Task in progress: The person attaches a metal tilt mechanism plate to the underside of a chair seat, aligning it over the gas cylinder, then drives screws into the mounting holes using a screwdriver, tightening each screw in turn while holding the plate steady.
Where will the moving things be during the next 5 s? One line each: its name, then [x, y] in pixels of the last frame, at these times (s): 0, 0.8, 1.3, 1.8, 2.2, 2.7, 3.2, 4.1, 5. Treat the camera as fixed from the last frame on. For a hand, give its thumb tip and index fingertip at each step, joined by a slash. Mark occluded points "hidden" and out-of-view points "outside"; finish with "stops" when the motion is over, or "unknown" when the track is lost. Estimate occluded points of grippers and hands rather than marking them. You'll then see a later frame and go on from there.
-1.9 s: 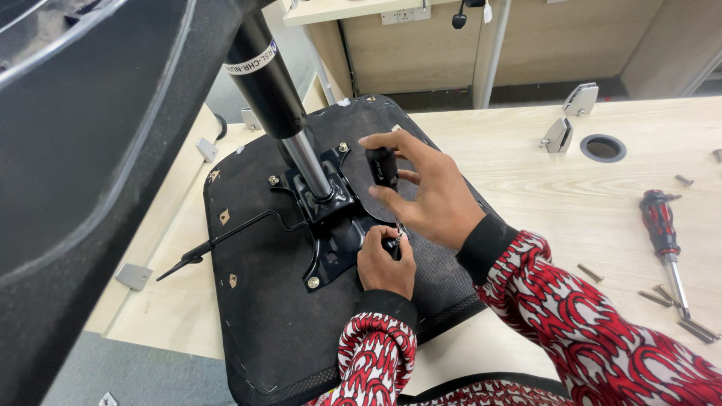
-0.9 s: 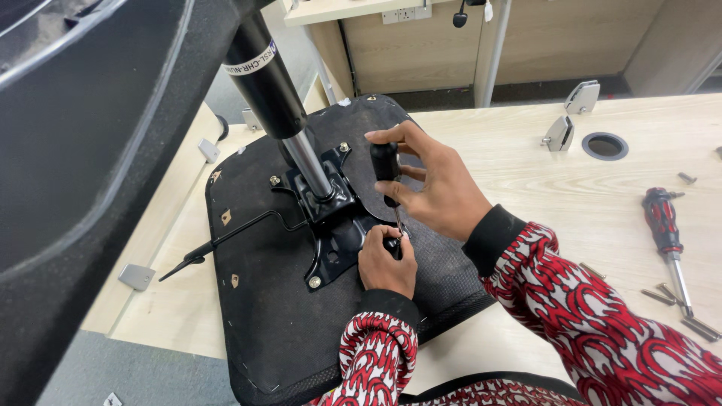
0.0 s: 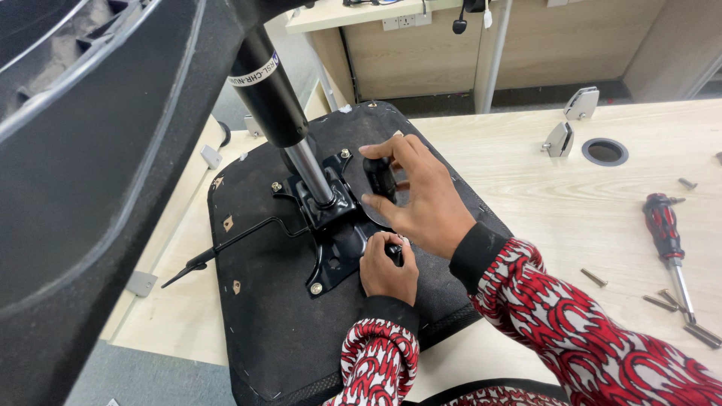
right hand: [367, 203]/[367, 154] [370, 203]/[361, 156] [371, 198]/[366, 155] [368, 198]/[375, 154] [367, 202]/[363, 154] [370, 198]/[369, 149] [369, 191]/[374, 153] [364, 202]/[364, 152] [371, 195]/[390, 152]

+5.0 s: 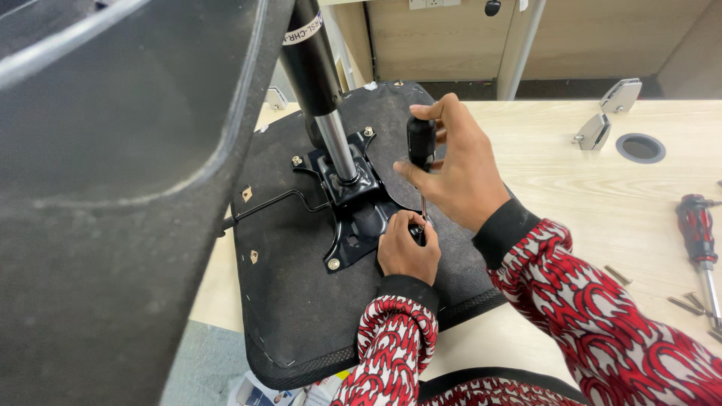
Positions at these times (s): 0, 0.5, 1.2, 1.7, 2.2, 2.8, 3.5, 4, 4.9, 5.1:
black-handled screwdriver: [422, 150] [419, 153] [429, 152] [420, 154] [420, 155] [422, 153] [438, 145] [449, 145] [438, 153] [434, 156]
right hand: [400, 169]/[424, 123] [397, 170]/[417, 119] [407, 164]/[434, 119] [400, 172]/[417, 121] [398, 170]/[419, 125] [401, 162]/[420, 121] [429, 159]/[429, 101] [442, 156]/[452, 109] [452, 163]/[433, 120] [455, 166]/[428, 123]

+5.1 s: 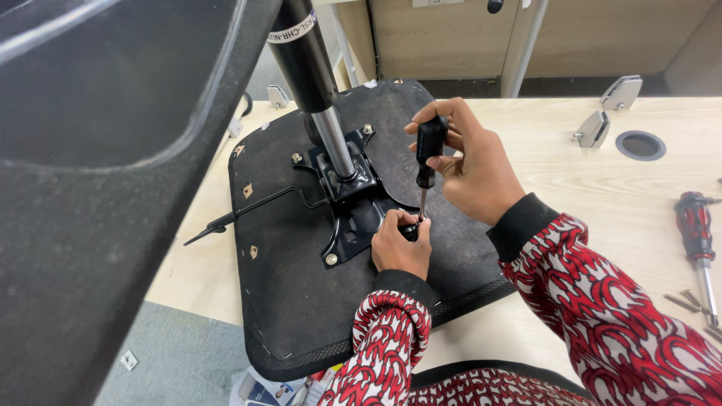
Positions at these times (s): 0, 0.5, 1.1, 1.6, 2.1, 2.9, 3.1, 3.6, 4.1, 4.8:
black-handled screwdriver: [429, 152] [425, 148] [417, 147] [426, 147] [419, 150] [418, 153] [414, 161] [418, 154] [412, 158] [405, 156]
right hand: [450, 163]/[423, 120] [423, 161]/[415, 117] [423, 158]/[405, 116] [416, 158]/[419, 117] [412, 165]/[405, 114] [406, 172]/[404, 117] [396, 182]/[402, 135] [417, 166]/[400, 129] [397, 170]/[401, 131] [375, 169]/[400, 123]

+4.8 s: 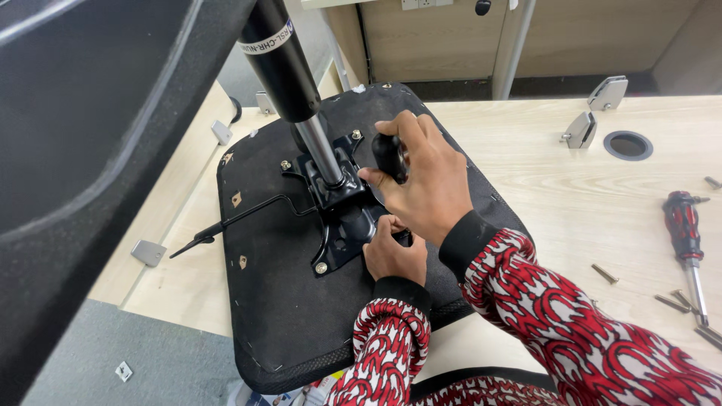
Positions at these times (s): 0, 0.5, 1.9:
black-handled screwdriver: [391, 164] [393, 166] [425, 155]
right hand: [363, 177]/[385, 131] [403, 175]/[369, 136] [434, 164]/[414, 125]

